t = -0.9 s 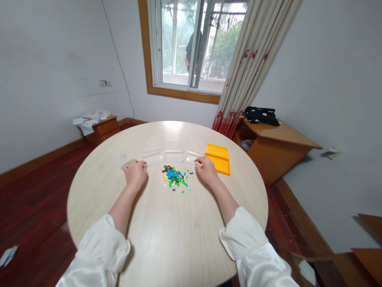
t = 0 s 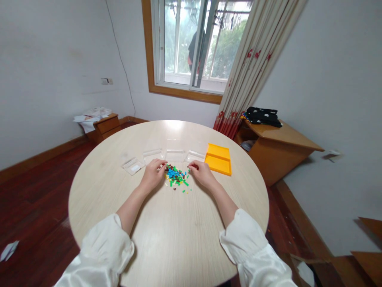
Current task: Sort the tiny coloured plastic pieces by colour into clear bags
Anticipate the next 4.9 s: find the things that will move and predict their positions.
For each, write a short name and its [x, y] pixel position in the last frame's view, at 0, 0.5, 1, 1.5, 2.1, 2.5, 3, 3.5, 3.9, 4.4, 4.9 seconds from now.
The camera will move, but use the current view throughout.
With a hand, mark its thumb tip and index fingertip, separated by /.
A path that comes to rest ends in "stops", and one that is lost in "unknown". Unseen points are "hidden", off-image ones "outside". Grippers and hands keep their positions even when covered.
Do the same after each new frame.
left hand: [165, 165]/[168, 165] [176, 172]/[179, 171] [167, 166]/[166, 171] [156, 225]/[158, 191] [157, 226]/[159, 196] [161, 159]/[160, 168] [162, 167]/[166, 168] [166, 168]/[171, 167] [170, 167]/[174, 166] [173, 168]/[175, 169] [133, 160]/[134, 165]
right hand: [189, 167]/[188, 169] [182, 171]/[182, 171] [187, 170]/[186, 168] [198, 210]/[198, 184] [195, 214]/[195, 191] [193, 170]/[191, 168] [189, 171]/[187, 172] [188, 168]/[186, 170] [186, 167]/[184, 169] [179, 169]/[176, 171] [184, 169]/[182, 170]

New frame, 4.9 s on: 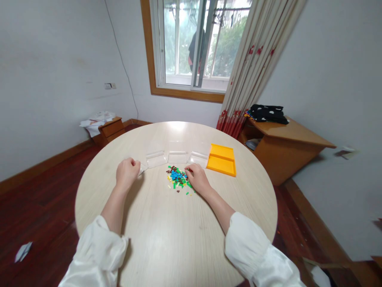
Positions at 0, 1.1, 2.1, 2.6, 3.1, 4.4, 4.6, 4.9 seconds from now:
left hand: [136, 163]/[137, 168] [137, 170]/[137, 171] [155, 161]/[155, 163] [181, 174]/[179, 178] [177, 171]/[176, 172] [167, 168]/[169, 169] stops
right hand: [186, 171]/[184, 172] [187, 172]/[184, 171] [184, 171]/[181, 170] [179, 174]/[179, 176] [179, 174]/[176, 172] [182, 175]/[177, 173] stops

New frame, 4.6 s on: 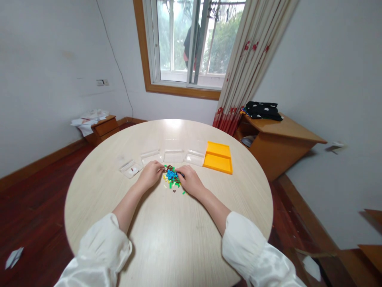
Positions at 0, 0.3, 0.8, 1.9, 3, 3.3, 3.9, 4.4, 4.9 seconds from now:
small green plastic piece: hidden hidden [162, 166] [152, 162] stops
left hand: [163, 169]/[166, 171] [162, 170]/[165, 171] [160, 167]/[163, 167] [137, 160]/[141, 158] [158, 169]/[162, 168] [165, 173]/[167, 173] [157, 165]/[159, 167] [130, 159]/[132, 166] [132, 164]/[133, 165]

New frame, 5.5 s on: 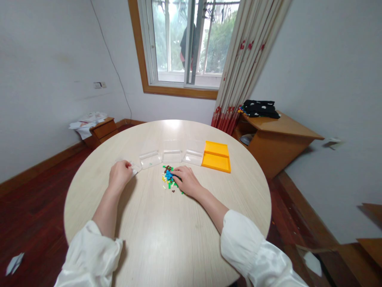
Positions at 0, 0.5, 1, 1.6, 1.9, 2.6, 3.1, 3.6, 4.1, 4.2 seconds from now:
small blue plastic piece: hidden hidden hidden [176, 168] [179, 167] [179, 161] [175, 159] stops
left hand: [128, 169]/[131, 167] [149, 166]/[150, 166] [167, 176]/[170, 174] [170, 181]/[170, 180] [167, 180]/[169, 181] [163, 167]/[159, 176] [159, 165]/[159, 169] [166, 168]/[162, 168] [137, 154]/[135, 156] [137, 154]/[136, 156]
right hand: [173, 178]/[169, 174] [174, 178]/[170, 176] [172, 178]/[171, 178] [179, 170]/[177, 171] [180, 168]/[179, 170] [181, 163]/[178, 163] [179, 156]/[176, 155] [163, 169]/[160, 168] [180, 159]/[174, 156] [180, 160]/[174, 157]

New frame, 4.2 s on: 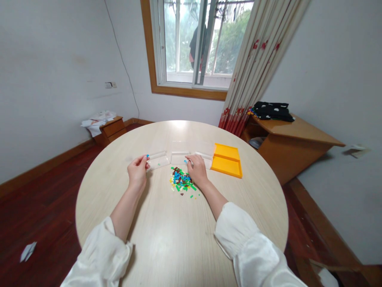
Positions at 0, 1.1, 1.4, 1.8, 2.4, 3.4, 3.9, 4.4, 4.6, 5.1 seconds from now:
small blue plastic piece: [147, 156] [185, 157] stops
small green plastic piece: hidden hidden [171, 167] hidden hidden hidden hidden [154, 166] stops
left hand: [148, 154]/[146, 157] [169, 164]/[170, 165] [168, 170]/[171, 168] [168, 173]/[173, 168] [158, 165]/[161, 164] [158, 164]/[161, 162] [169, 169]/[171, 164] [144, 162]/[147, 161] [136, 164]/[140, 165] [139, 165]/[141, 165]
right hand: [190, 162]/[184, 158] [185, 160]/[181, 158] [189, 160]/[186, 153] [188, 161]/[185, 153] [184, 167]/[177, 166] [175, 172]/[173, 171] [174, 170]/[169, 170] [171, 174]/[168, 174] stops

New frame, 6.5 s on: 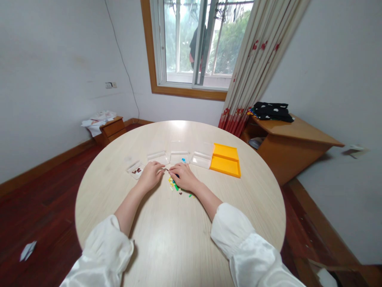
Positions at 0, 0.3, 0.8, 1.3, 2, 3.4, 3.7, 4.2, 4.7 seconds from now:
left hand: [163, 171]/[166, 169] [165, 172]/[168, 174] [141, 161]/[143, 161] [137, 165]/[139, 164] [145, 160]/[147, 160] [141, 158]/[143, 165] [142, 157]/[144, 166] [136, 162]/[133, 168] [138, 163]/[134, 168]
right hand: [170, 173]/[168, 176] [175, 169]/[172, 170] [176, 174]/[172, 174] [175, 176]/[171, 174] [174, 175]/[172, 175] [176, 173]/[174, 173] [176, 174]/[174, 174] [177, 174]/[176, 174] [178, 168]/[177, 170]

